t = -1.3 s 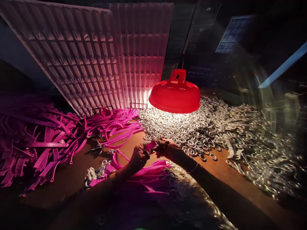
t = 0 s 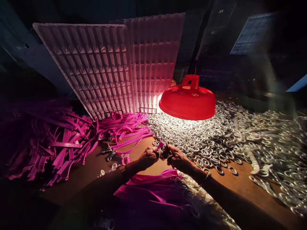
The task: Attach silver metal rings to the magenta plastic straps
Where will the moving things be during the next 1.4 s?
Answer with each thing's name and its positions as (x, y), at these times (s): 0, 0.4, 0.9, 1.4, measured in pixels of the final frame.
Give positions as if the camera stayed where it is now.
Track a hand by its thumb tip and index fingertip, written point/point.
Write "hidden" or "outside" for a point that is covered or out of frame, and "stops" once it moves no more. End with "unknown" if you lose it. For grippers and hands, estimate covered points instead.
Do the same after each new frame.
magenta plastic strap: (159, 147) (156, 146) (153, 152) (159, 148)
silver ring with tab: (164, 151) (157, 152) (163, 151) (164, 148)
left hand: (164, 153)/(160, 157) (160, 154)/(158, 155) (158, 147)/(158, 152) (160, 146)/(158, 151)
right hand: (167, 157)/(165, 154) (168, 159)/(161, 158) (172, 130)/(173, 135) (165, 144)/(168, 147)

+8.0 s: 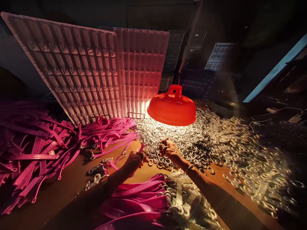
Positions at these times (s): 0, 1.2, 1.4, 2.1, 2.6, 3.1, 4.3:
magenta plastic strap: (142, 149) (145, 156) (145, 156) (143, 155) (145, 159) hidden (145, 159)
silver ring with tab: (161, 148) (151, 160) (151, 159) (150, 158) (150, 161) (150, 151) (149, 157)
left hand: (147, 152)/(146, 157) (151, 158)/(149, 161) (150, 156)/(149, 162) (147, 156)/(149, 160) (151, 159)/(149, 164) unknown
right hand: (160, 144)/(159, 144) (153, 161)/(153, 162) (150, 158)/(152, 162) (155, 161)/(152, 161) (151, 162)/(151, 162) (154, 141)/(155, 144) (149, 155)/(150, 156)

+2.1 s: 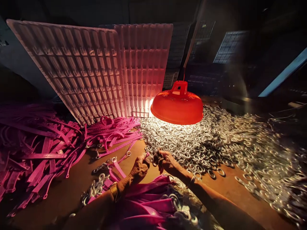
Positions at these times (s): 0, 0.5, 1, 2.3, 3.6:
magenta plastic strap: (147, 156) (149, 160) hidden (148, 159) (156, 227)
silver ring with tab: (154, 159) (154, 162) (154, 152) (153, 157) hidden
right hand: (159, 162)/(156, 162) (155, 163)/(155, 163) (157, 141)/(159, 145) (153, 156)/(154, 156) outside

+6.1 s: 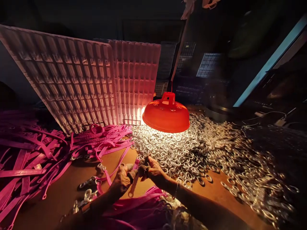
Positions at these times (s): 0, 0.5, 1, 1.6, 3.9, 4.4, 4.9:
magenta plastic strap: (136, 165) (129, 164) (124, 162) (134, 167) (140, 165) (142, 167) (142, 168)
silver ring with tab: (134, 184) (130, 174) (127, 167) hidden hidden hidden hidden
silver ring with tab: hidden hidden hidden (149, 162) (145, 165) (146, 169) (145, 166)
right hand: (137, 164)/(140, 164) (144, 149)/(143, 148) (153, 138)/(148, 135) (152, 165)/(148, 163) (146, 160)/(147, 163) (145, 163)/(148, 166) (143, 173)/(144, 171)

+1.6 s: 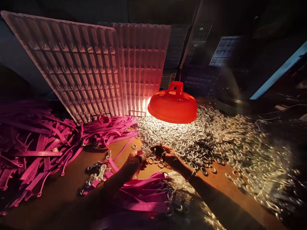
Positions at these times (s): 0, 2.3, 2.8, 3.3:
magenta plastic strap: (140, 154) (145, 153) (147, 155) (147, 155)
silver ring with tab: (154, 150) (150, 153) (151, 157) (150, 154)
right hand: (157, 153)/(152, 151) (151, 148)/(152, 151) (149, 151)/(153, 154) (148, 159)/(149, 158)

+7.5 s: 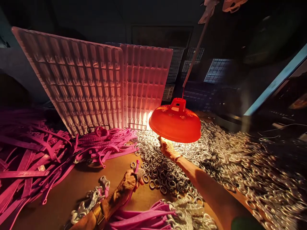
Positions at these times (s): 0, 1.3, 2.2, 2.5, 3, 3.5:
magenta plastic strap: (137, 169) (141, 166) (148, 172) (147, 173) (145, 178) outside
silver ring with tab: hidden (145, 171) (154, 171) (152, 172) (154, 175) hidden
left hand: (140, 174)/(141, 181) (146, 170)/(144, 175) (150, 170)/(143, 177) (152, 170)/(144, 178) (156, 174)/(149, 180) outside
right hand: (160, 145)/(159, 143) (147, 170)/(150, 172) (154, 166)/(157, 170) (153, 169)/(155, 172) (153, 179)/(152, 172) outside

